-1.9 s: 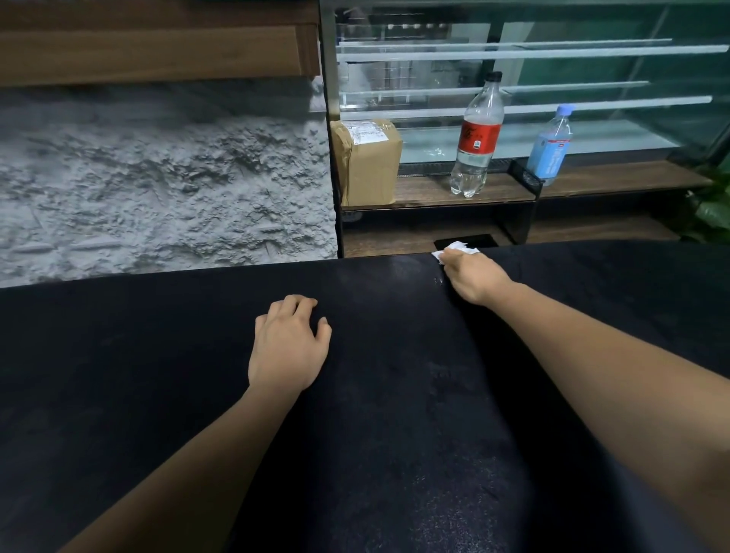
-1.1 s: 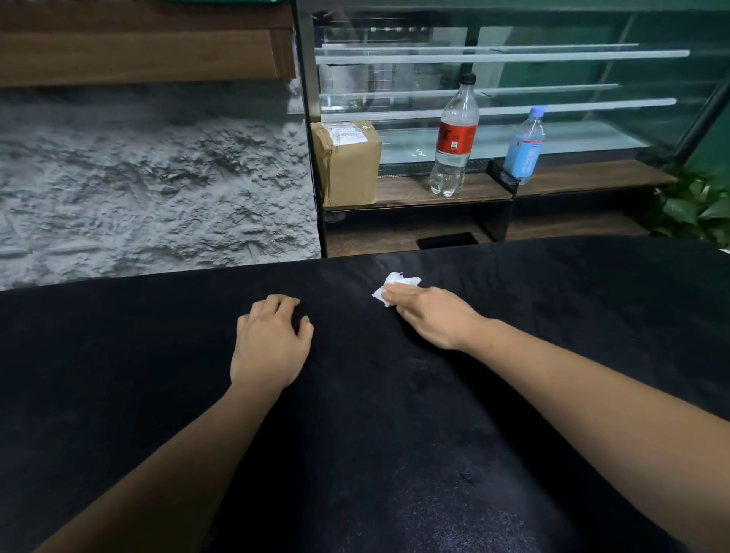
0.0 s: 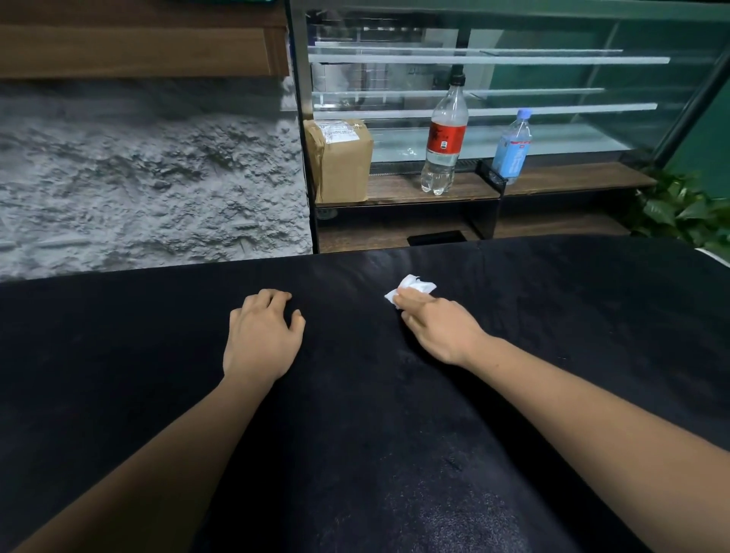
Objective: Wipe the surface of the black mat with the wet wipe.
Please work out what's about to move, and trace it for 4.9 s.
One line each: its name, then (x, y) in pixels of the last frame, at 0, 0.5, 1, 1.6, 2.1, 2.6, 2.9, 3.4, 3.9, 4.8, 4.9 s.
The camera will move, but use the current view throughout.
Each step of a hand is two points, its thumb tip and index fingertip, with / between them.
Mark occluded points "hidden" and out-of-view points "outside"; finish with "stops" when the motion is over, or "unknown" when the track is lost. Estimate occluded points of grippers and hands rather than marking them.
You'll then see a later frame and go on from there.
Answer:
white wet wipe: (409, 291) (398, 322) (419, 378) (447, 445) (475, 512) stops
black mat: (336, 372) (336, 372) (336, 372) (336, 372) (336, 372) (336, 372) (336, 372) (454, 381) (460, 379) (463, 370) (463, 368)
left hand: (294, 311)/(284, 299) (293, 311)/(284, 298) (293, 314)/(282, 301) (303, 331)/(300, 318) (386, 393)/(383, 367) outside/(507, 529) outside outside outside outside outside
right hand: (410, 314)/(400, 311) (400, 349)/(382, 328) (422, 407)/(400, 390) (445, 460)/(419, 419) (571, 526)/(558, 481) outside outside outside outside outside outside

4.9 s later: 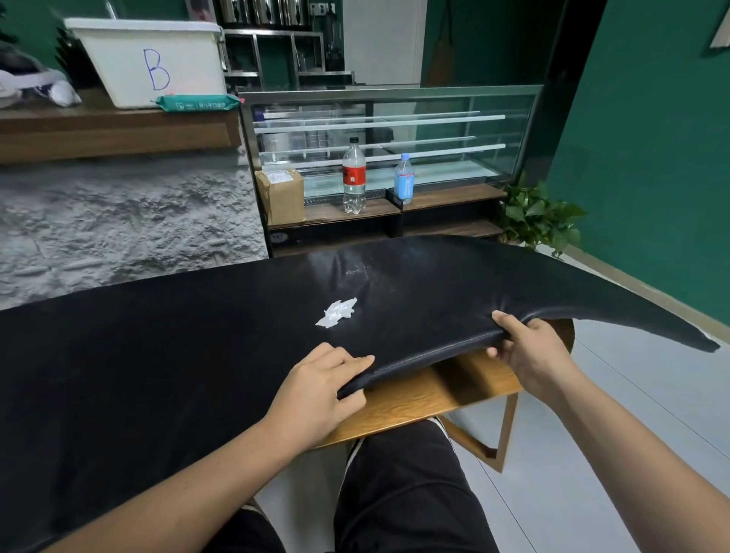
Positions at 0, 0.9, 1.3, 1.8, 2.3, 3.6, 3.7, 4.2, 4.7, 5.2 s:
black mat: (368, 308) (347, 317) (333, 322) (307, 329) (281, 337) (254, 344) (252, 343) (243, 348) (234, 352) (234, 352)
left hand: (359, 390)/(371, 357) (322, 410)/(339, 379) (299, 422)/(318, 394) (257, 448)/(277, 416) (217, 467)/(239, 433) (170, 489)/(198, 451) (168, 489)/(194, 453) (155, 504)/(181, 462) (183, 461)/(187, 435) (170, 409)/(172, 393)
right hand: (495, 309)/(495, 315) (456, 342)/(456, 351) (437, 356)/(437, 367) (401, 372)/(405, 385) (369, 387)/(372, 401) (337, 403)/(341, 420) (335, 404)/(338, 421) (325, 417)/(324, 440) (311, 405)/(329, 444) (205, 383)/(198, 374)

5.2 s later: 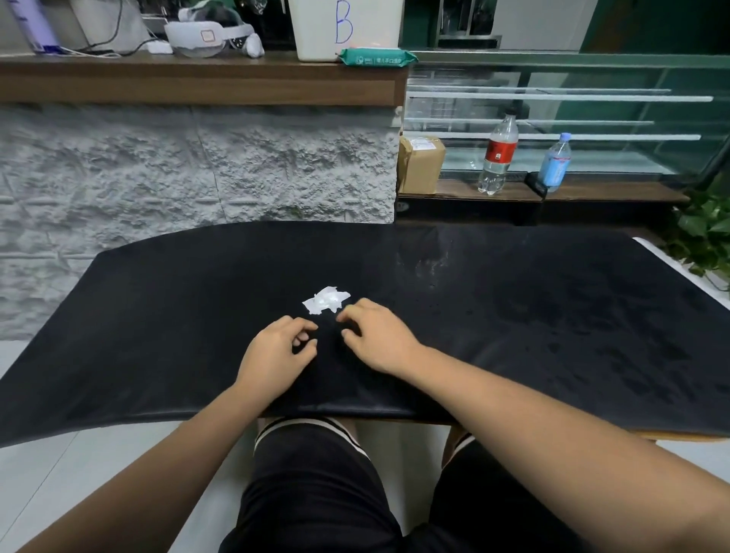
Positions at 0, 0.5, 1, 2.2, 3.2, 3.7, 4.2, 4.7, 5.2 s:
white wet wipe: (326, 300) (320, 304) (356, 356) (404, 383) (347, 401) (426, 400) (444, 397) (378, 401) (421, 364)
right hand: (347, 330)/(340, 320) (333, 310)/(319, 307) (373, 354)/(359, 350) (410, 401)/(401, 388) (347, 427)/(339, 409) (433, 424)/(422, 406) (435, 426)/(436, 411) (370, 428)/(364, 398) (426, 381)/(421, 378)

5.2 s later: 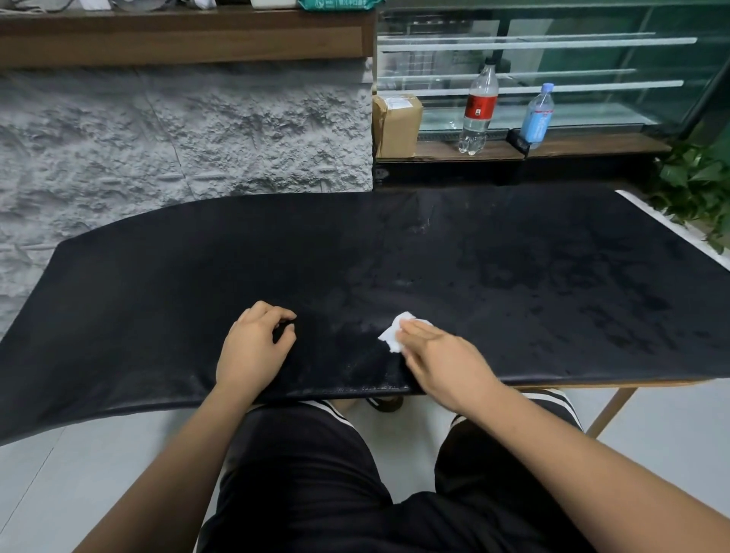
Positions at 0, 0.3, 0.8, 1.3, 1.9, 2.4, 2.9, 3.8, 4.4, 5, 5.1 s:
white wet wipe: (403, 331) (426, 309) (362, 325) (337, 334) (397, 288) (363, 299) (316, 326) (376, 275) (301, 307) (362, 268) (372, 262)
left hand: (289, 327)/(293, 317) (289, 325)/(293, 317) (288, 326)/(292, 317) (288, 327)/(292, 318) (290, 326)/(292, 317) (289, 325)/(291, 317) (287, 327)/(291, 317) (289, 325)/(291, 316) (285, 327)/(290, 319) (294, 312)/(298, 304) (297, 305)/(301, 298)
right hand: (408, 347)/(404, 345) (431, 322)/(429, 323) (358, 342)/(359, 339) (346, 346)/(338, 348) (407, 296)/(403, 303) (359, 311)/(362, 307) (327, 338)/(322, 338) (374, 289)/(374, 287) (307, 321)/(301, 322) (373, 278)/(366, 285) (384, 271)/(378, 279)

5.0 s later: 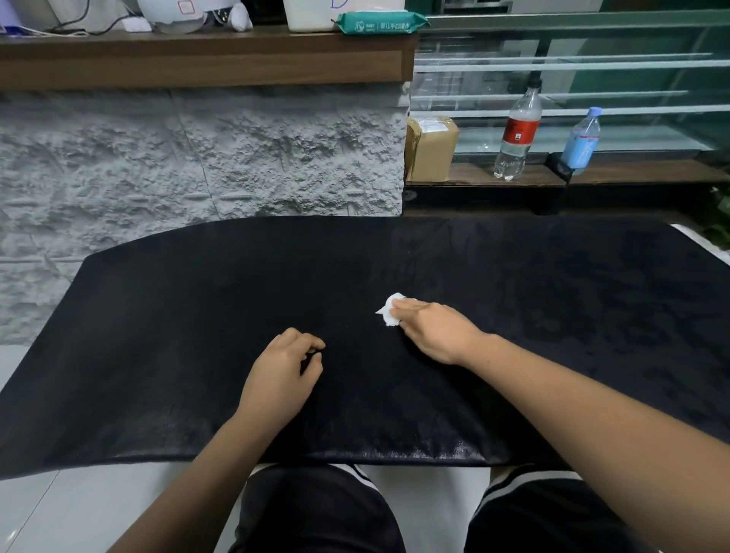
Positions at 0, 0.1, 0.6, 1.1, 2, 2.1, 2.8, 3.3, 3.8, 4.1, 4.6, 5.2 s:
white wet wipe: (394, 309) (405, 302) (426, 280) (432, 264) (372, 313) (375, 308) (428, 255) (384, 270) (365, 278) (394, 260) (425, 247) (359, 261)
left hand: (318, 356)/(322, 346) (321, 348)/(326, 339) (342, 314)/(347, 307) (347, 281)/(351, 277) (340, 275)/(341, 268) stops
right hand: (405, 320)/(397, 328) (417, 313)/(410, 321) (444, 292)/(432, 299) (448, 274)/(438, 280) (386, 324)/(370, 322) (390, 317)/(374, 316) (442, 265)/(432, 269) (379, 286)/(377, 272) (382, 289)/(364, 283) (414, 271)/(396, 268) (425, 262)/(422, 256) (361, 273)/(355, 270)

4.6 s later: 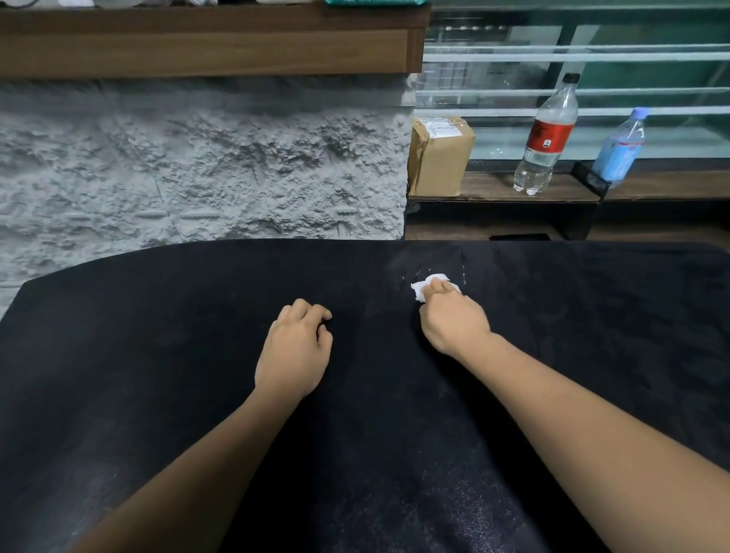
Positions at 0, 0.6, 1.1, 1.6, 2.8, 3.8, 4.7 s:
white wet wipe: (433, 287) (349, 310) (409, 283) (422, 274) (420, 260) (383, 253) (407, 261)
right hand: (435, 308)/(429, 298) (351, 328)/(344, 320) (433, 298)/(411, 295) (418, 290)/(417, 286) (434, 271)/(414, 265) (392, 265)/(376, 255) (413, 274)/(407, 271)

